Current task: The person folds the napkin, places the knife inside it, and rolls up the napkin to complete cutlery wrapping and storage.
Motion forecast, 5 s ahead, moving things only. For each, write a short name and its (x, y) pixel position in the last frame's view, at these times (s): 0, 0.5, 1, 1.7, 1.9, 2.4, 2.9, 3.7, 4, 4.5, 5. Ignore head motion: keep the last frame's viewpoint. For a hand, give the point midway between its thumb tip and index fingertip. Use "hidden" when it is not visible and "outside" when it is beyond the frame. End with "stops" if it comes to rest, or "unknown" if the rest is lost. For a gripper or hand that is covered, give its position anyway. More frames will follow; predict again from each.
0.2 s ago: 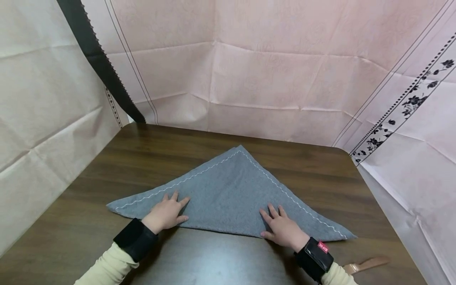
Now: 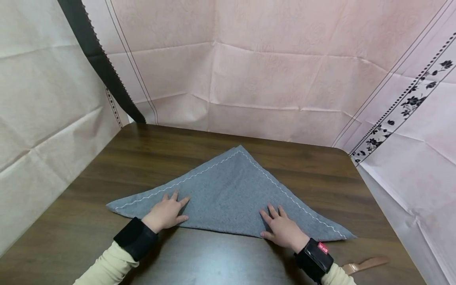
copper-colored table knife: (353, 268) (353, 268) (353, 268) (353, 266) (352, 265) (352, 266) (352, 257) (328, 230) (313, 223) (283, 214) (261, 208)
right hand: (259, 223) (296, 226) (355, 256) (367, 265) (365, 266) (365, 270) (360, 268) (334, 238) (319, 230) (288, 219) (265, 213)

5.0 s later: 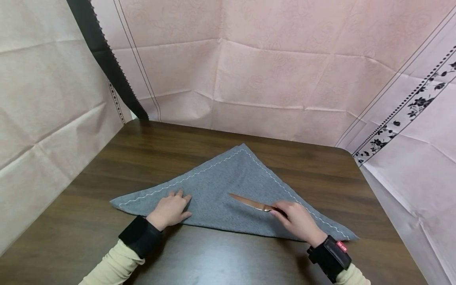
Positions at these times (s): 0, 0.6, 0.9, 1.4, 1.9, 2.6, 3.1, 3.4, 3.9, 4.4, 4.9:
copper-colored table knife: (266, 208) (249, 204) (242, 204) (234, 206) (231, 212) (229, 215) stops
left hand: (189, 205) (188, 206) (188, 205) (186, 202) (185, 201) (186, 203) (187, 204) (187, 204) (174, 197) (128, 197) (123, 205)
right hand: (269, 213) (252, 208) (246, 208) (237, 210) (236, 217) stops

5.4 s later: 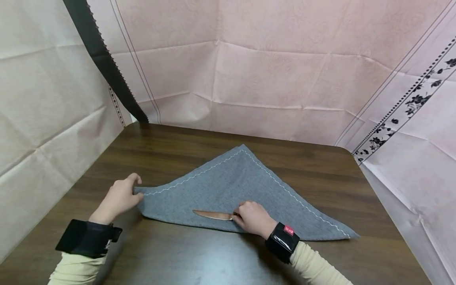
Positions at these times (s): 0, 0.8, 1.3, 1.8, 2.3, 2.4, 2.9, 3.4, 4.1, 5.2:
copper-colored table knife: (231, 217) (263, 218) stops
left hand: (141, 190) (185, 199) (179, 203) (173, 211) (184, 215) (186, 215) (191, 221) (191, 225) (213, 187) (237, 232)
right hand: (233, 218) (184, 200) (193, 200) (218, 194) (246, 204) (251, 206) (266, 216) (265, 225) (266, 236) (271, 237)

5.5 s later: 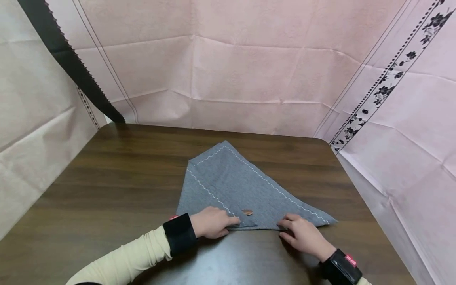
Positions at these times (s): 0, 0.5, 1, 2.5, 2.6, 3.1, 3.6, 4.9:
left hand: (232, 228) (239, 230) (239, 230) (294, 208) (296, 207) (290, 203) (266, 192) (185, 208)
right hand: (277, 230) (315, 224) unknown

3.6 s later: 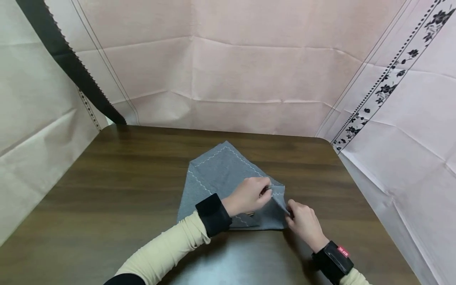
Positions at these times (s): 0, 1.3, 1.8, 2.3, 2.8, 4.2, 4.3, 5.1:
gray cloth napkin with white stitching: (227, 192) (220, 193) (220, 192) (221, 192) (221, 192) (221, 189) stops
left hand: (267, 192) (186, 208) (173, 224) (188, 223) (188, 229) (198, 217) (198, 219) (197, 212)
right hand: (287, 214) (253, 222) (252, 228) (248, 195) (245, 179) (241, 221) (242, 220) (245, 214)

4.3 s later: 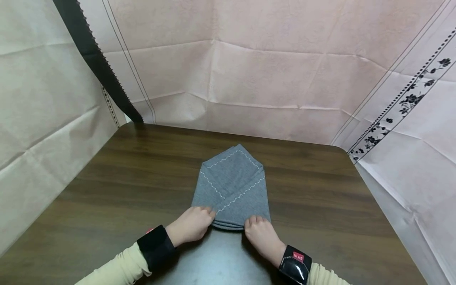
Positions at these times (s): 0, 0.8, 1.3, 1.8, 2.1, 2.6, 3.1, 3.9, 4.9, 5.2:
left hand: (208, 221) (207, 215) (208, 205) (206, 203) (210, 207) (205, 214) (204, 209) (203, 210) (201, 204) (196, 203)
right hand: (253, 226) (257, 220) (254, 207) (256, 208) (255, 205) (256, 208) (257, 213) (257, 214) (262, 209) (263, 206)

